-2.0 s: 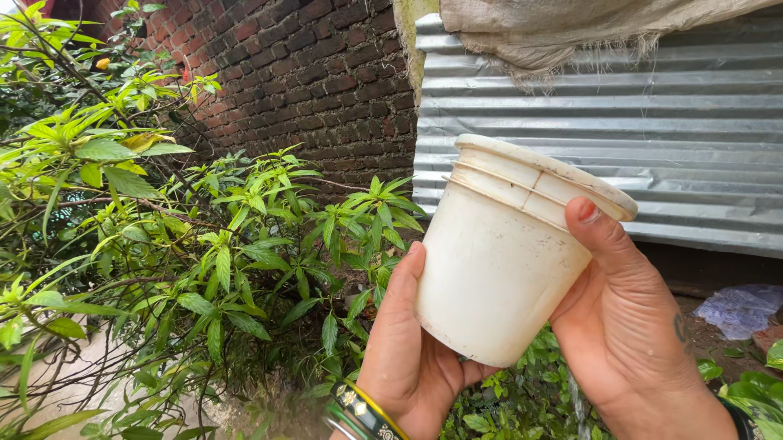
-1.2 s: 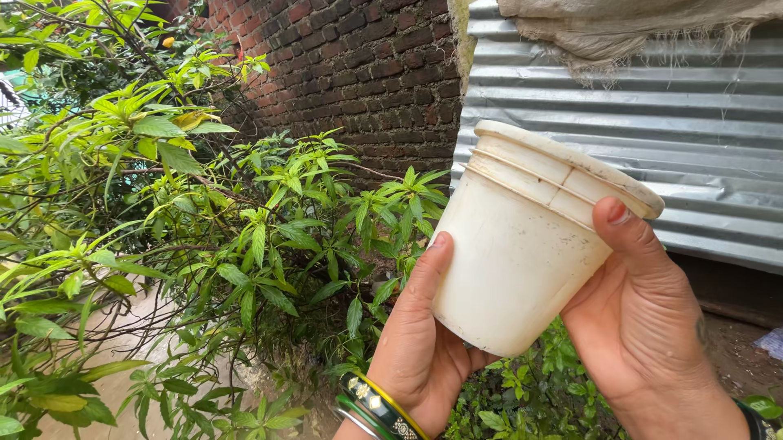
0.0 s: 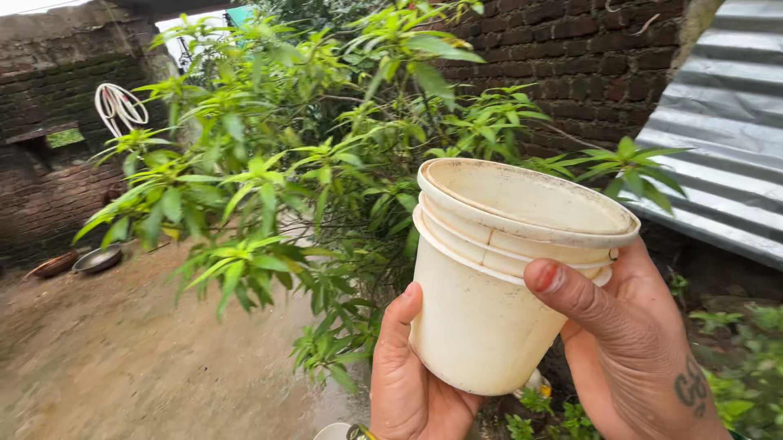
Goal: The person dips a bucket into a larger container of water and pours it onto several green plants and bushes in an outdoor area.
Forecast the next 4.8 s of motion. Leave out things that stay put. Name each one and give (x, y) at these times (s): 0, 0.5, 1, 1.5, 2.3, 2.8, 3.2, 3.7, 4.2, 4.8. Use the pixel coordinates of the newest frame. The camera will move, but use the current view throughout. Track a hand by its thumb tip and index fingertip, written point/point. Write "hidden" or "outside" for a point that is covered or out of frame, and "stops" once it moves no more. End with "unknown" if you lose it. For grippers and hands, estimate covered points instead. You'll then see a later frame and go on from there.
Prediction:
small white plastic bucket: (505, 279) (344, 290) (370, 226) (404, 192) (411, 170) (414, 180) (416, 187) (413, 209) (466, 241) (724, 313)
left hand: (409, 286)/(464, 256) (271, 293)/(327, 276) (313, 229)/(363, 224) (355, 184)/(399, 191) (372, 165)/(403, 184) (376, 178)/(408, 192) (368, 180)/(412, 188) (367, 207)/(413, 205) (411, 220)/(467, 225) (597, 270)/(666, 284)
right hand: (543, 266)/(544, 193) (341, 274)/(361, 224) (374, 194)/(385, 171) (416, 160)/(417, 153) (426, 136)/(423, 133) (430, 146)/(426, 145) (429, 160)/(466, 149) (416, 195)/(436, 172) (452, 246)/(497, 212) (764, 327)/(763, 270)

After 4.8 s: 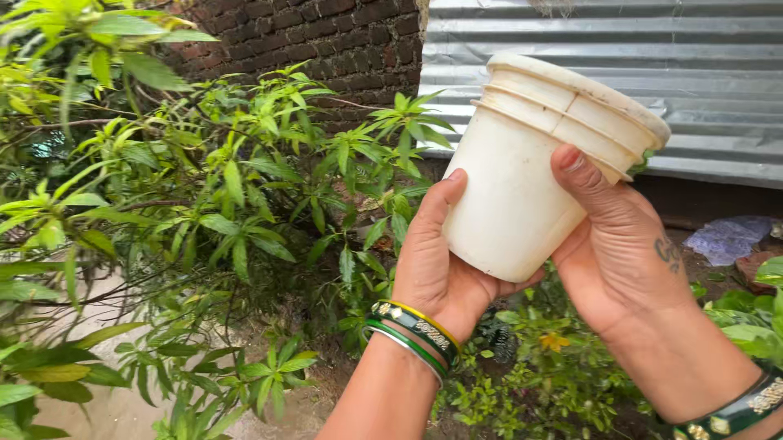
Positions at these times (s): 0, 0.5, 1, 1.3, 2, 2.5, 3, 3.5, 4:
small white plastic bucket: (538, 169) (631, 171) (656, 167) (675, 171) (727, 145) (774, 117) outside outside outside
left hand: (451, 173)/(494, 170) (546, 168)/(574, 171) (572, 158)/(596, 166) (587, 154)/(615, 167) (622, 132)/(658, 146) (650, 105)/(682, 124) (687, 85)/(710, 109) (723, 68)/(734, 96) (738, 63)/(748, 89)
right hand: (570, 158)/(546, 130) (690, 154)/(633, 133) (731, 150)/(658, 140) (748, 158)/(678, 148) outside/(743, 110) outside outside outside outside

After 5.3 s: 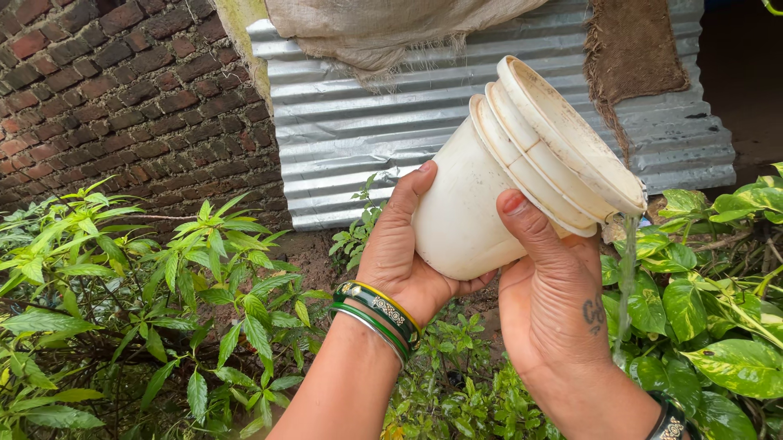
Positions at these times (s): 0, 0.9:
small white plastic bucket: (517, 175) (601, 162)
left hand: (424, 164)/(465, 173) (501, 145)/(527, 158)
right hand: (511, 201)/(542, 144) (603, 186)/(634, 130)

